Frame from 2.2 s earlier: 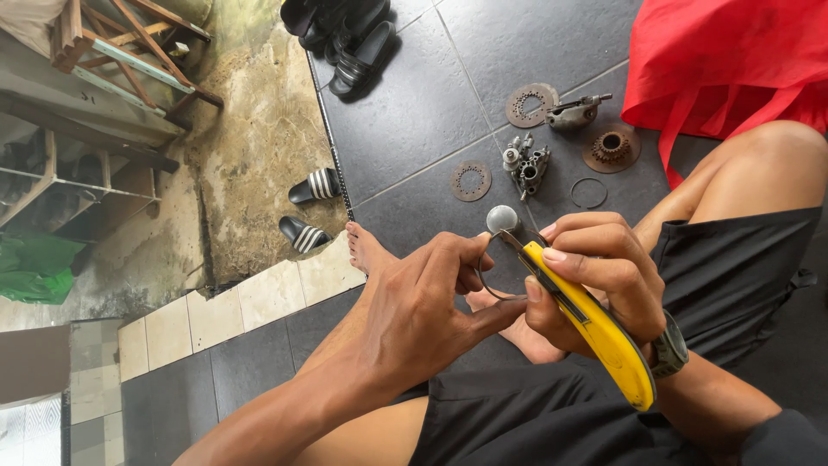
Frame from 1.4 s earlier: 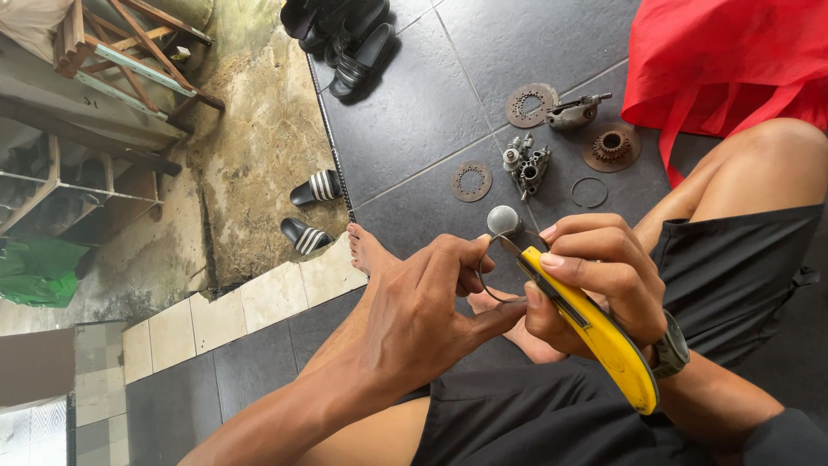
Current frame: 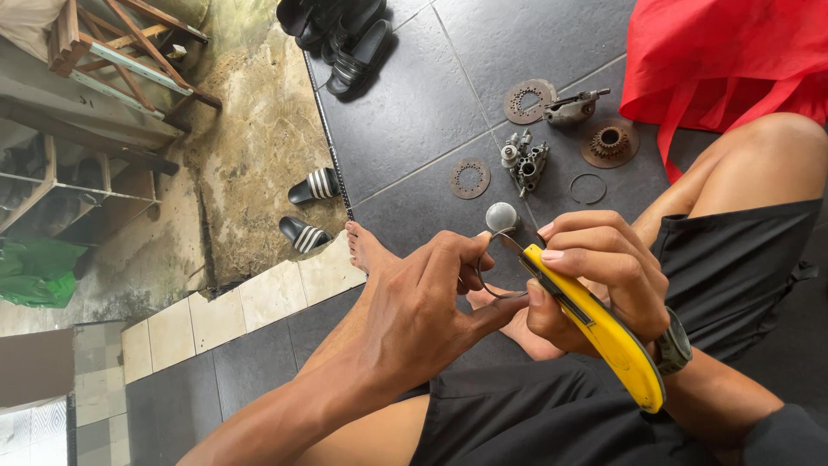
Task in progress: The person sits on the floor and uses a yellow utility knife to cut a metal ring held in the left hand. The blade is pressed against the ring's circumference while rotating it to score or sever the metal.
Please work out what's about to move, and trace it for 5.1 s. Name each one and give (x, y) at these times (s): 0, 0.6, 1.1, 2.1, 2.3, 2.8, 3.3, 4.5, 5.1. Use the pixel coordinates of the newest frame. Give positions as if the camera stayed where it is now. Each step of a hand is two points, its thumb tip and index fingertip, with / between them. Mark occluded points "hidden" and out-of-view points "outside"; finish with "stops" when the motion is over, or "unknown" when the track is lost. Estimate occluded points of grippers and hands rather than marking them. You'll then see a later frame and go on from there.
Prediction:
yellow utility knife: (591, 321) (595, 325) (596, 321) (606, 318) (607, 315) (601, 309) (596, 310) (587, 314) (586, 315)
left hand: (524, 292)/(482, 256) (528, 296)/(479, 257) (531, 296)/(483, 258) (533, 296)/(476, 242) (529, 294)/(473, 241) (529, 296)/(475, 241) (525, 287)/(476, 252) (519, 284)/(483, 253) (518, 283)/(482, 253)
right hand: (534, 277)/(555, 261) (538, 280)/(561, 262) (538, 275)/(555, 255) (546, 280)/(570, 256) (546, 276)/(571, 251) (543, 269)/(570, 249) (537, 268)/(558, 256) (536, 269)/(556, 260) (531, 272)/(552, 261)

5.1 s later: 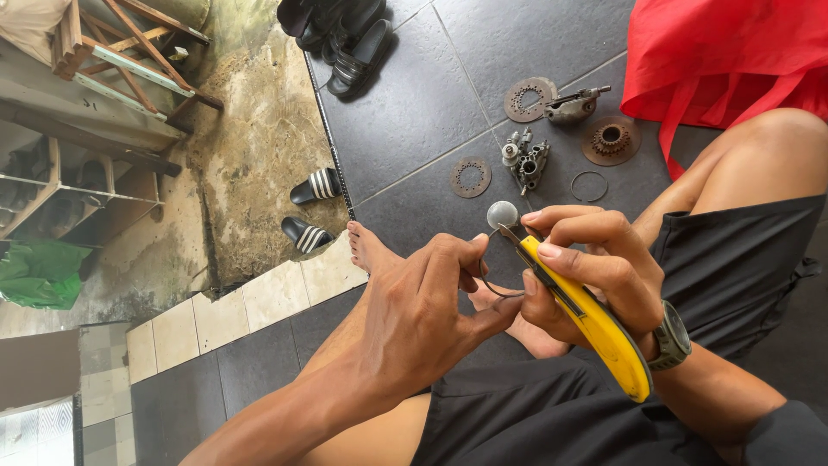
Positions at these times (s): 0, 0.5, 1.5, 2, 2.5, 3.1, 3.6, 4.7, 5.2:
yellow utility knife: (585, 312) (587, 313) (627, 297) (616, 298) (627, 241) (611, 242) (617, 241) (614, 243) (632, 243)
thin metal ring: (510, 263) (511, 262) (509, 255) (513, 259) (501, 239) (489, 241) (486, 241) (487, 246) (488, 248)
left hand: (517, 281)/(481, 251) (522, 285)/(483, 254) (524, 290)/(472, 250) (526, 287)/(476, 255) (507, 278)/(474, 214) (514, 262)/(472, 207) (504, 262)/(477, 202) (519, 261)/(489, 210) (521, 263)/(488, 211)
right hand: (530, 270)/(550, 258) (534, 271)/(554, 259) (571, 257)/(599, 235) (559, 261)/(586, 237) (562, 220)/(574, 193) (534, 246)/(546, 201) (534, 246)/(546, 199) (533, 249)/(547, 200) (572, 223)/(576, 188)

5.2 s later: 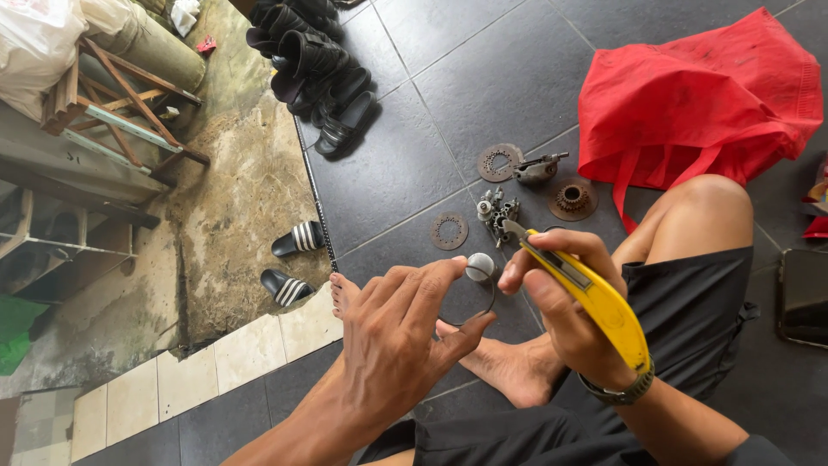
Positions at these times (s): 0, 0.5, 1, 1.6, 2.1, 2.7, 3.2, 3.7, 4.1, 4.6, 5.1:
yellow utility knife: (585, 290) (601, 280) (583, 287) (595, 266) (608, 269) (598, 285) (607, 294) (613, 313) (595, 323) (600, 333) (606, 337)
thin metal ring: (463, 296) (470, 301) (480, 301) (491, 277) (502, 272) (487, 280) (468, 285) (450, 279) (451, 277) (468, 279) (482, 282)
left hand: (492, 310)/(461, 264) (498, 329)/(475, 265) (500, 336)/(479, 269) (517, 341)/(484, 238) (457, 261)/(502, 214) (445, 257)/(515, 248) (417, 244)/(506, 251) (390, 222)/(489, 256) (394, 219)/(489, 256) (421, 210)/(490, 252) (456, 226)/(508, 254)
right hand: (534, 274)/(535, 244) (542, 263)/(546, 233) (511, 286)/(520, 242) (528, 264)/(528, 225) (543, 262)/(545, 222) (532, 272)/(537, 234) (561, 266)/(563, 231) (584, 302)/(568, 267) (530, 311)/(531, 284) (551, 312)/(550, 285) (544, 313)/(540, 284)

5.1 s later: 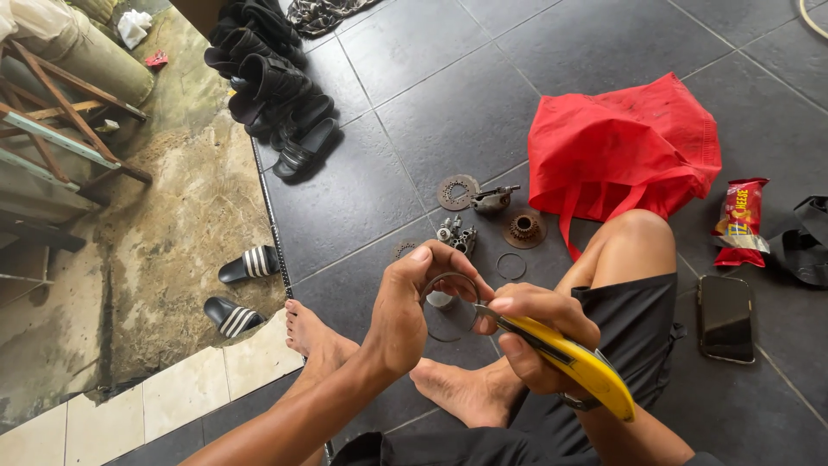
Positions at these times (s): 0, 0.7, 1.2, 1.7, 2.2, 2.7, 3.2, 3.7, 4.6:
yellow utility knife: (563, 357) (563, 348) (575, 339) (578, 329) (570, 326) (578, 320) (584, 320) (584, 316) (577, 318)
left hand: (423, 252)/(472, 279) (420, 257)/(464, 274) (421, 273)/(463, 269) (435, 264)/(474, 264) (423, 235)/(475, 264) (425, 234)/(477, 260) (426, 238)/(479, 258) (421, 229)/(479, 261) (425, 230)/(477, 263)
right hand: (507, 336)/(502, 308) (494, 335)/(505, 314) (507, 329)/(516, 307) (507, 323)/(516, 299) (499, 330)/(505, 302) (509, 322)/(512, 295) (513, 316)/(518, 297) (510, 316)/(516, 293) (507, 320)/(510, 295)

